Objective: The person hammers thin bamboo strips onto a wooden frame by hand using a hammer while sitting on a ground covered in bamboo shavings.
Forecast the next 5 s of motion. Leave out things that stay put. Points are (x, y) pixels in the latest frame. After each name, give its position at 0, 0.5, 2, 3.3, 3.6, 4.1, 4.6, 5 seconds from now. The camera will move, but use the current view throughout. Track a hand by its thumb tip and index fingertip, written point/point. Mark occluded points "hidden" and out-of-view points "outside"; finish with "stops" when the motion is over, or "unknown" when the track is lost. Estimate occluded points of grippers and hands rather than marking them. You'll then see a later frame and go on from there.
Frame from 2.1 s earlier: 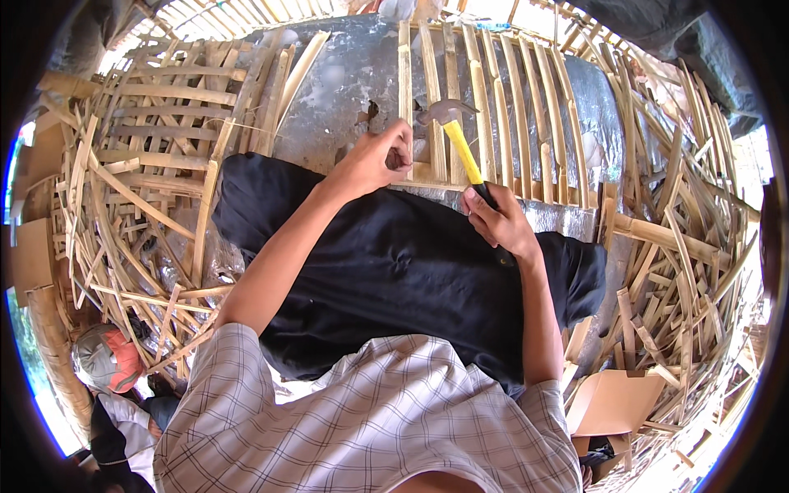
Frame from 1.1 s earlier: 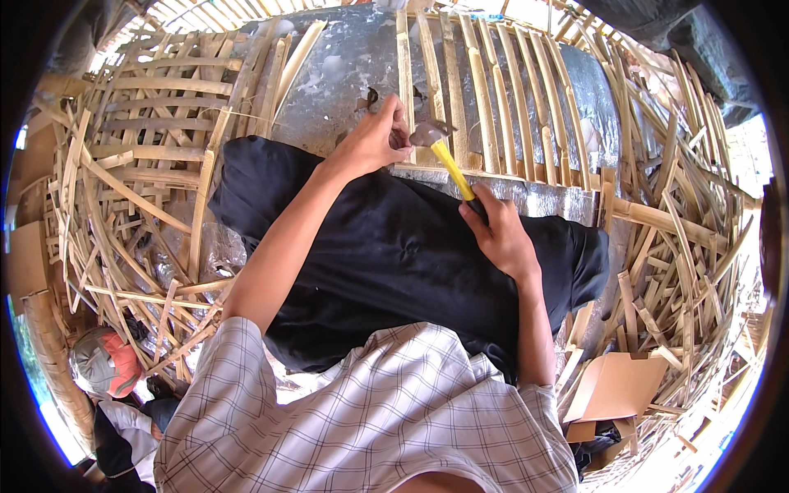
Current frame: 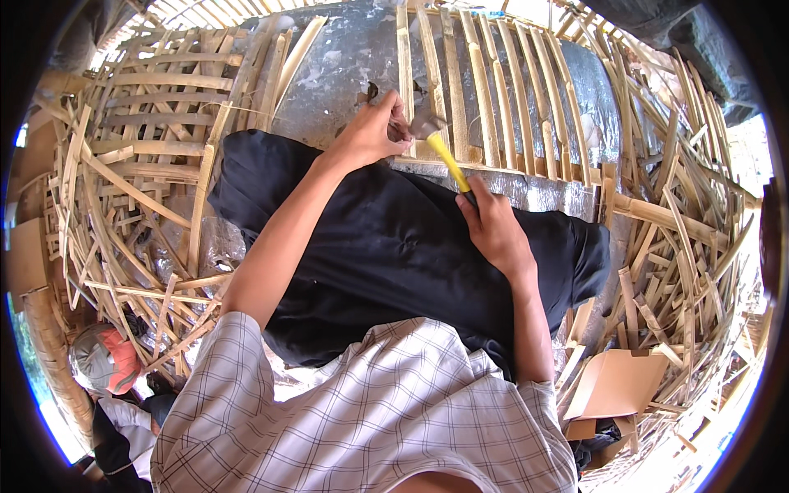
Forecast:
claw hammer with yellow and black handle: (445, 154) (445, 154) (440, 159) (462, 149) (466, 141) (448, 149) (472, 131) (457, 134)
left hand: (406, 141)/(394, 118) (407, 142)/(395, 119) (401, 137)/(398, 112) (423, 139)/(404, 109) (424, 140)/(402, 110) (415, 138)/(405, 111) stops
right hand: (462, 199)/(471, 186) (464, 199)/(473, 188) (462, 206)/(469, 192) (471, 198)/(480, 190) (472, 193)/(481, 182) (473, 191)/(481, 181) (473, 185)/(484, 172) (470, 188)/(480, 173)

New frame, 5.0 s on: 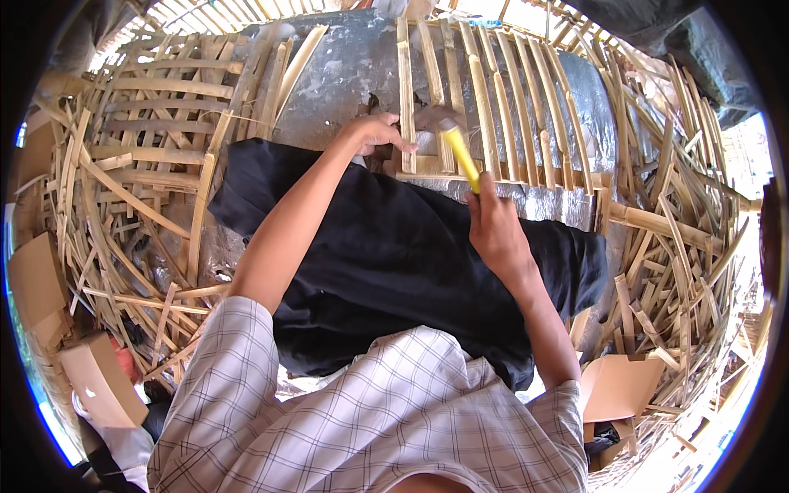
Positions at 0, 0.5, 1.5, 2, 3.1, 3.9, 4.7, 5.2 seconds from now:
claw hammer with yellow and black handle: (459, 148) (449, 153) (433, 167) (466, 156) (436, 175) (449, 149) (453, 131) (456, 130)
left hand: (417, 151)/(403, 126) (417, 153)/(405, 125) (418, 152)/(407, 131) (418, 154)/(407, 127) (401, 153)/(398, 135) (422, 138)/(415, 124) (414, 81)/(420, 87) (417, 86)/(413, 98)
right hand: (471, 201)/(480, 186) (475, 193)/(483, 176) (471, 207)/(479, 191) (467, 205)/(479, 192) (461, 214)/(470, 202) (449, 196)/(471, 185) (437, 180)/(464, 173) (443, 178)/(468, 170)

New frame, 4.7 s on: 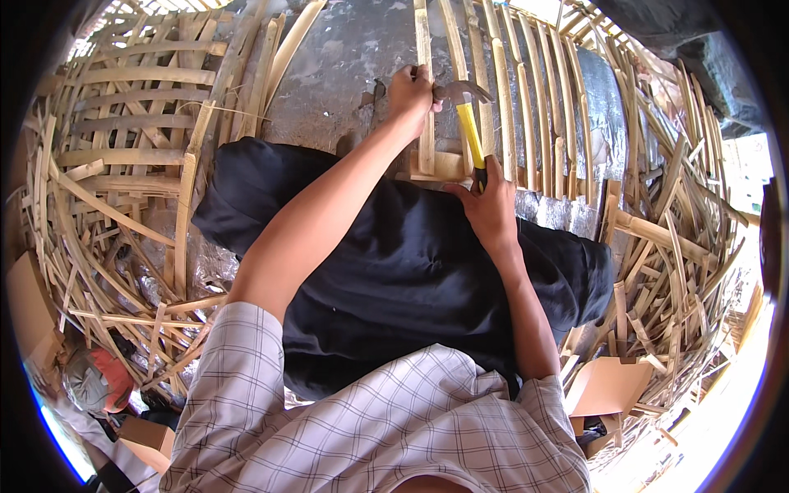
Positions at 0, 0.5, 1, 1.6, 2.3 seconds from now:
claw hammer with yellow and black handle: (470, 129) (472, 128) (461, 131) (477, 160) (466, 188)
left hand: (425, 67)/(430, 74) (427, 73)/(421, 85) stops
right hand: (449, 184)/(479, 178) (455, 181)/(483, 174) (449, 185)/(474, 172) (489, 205)/(500, 203) (484, 226)/(497, 214)

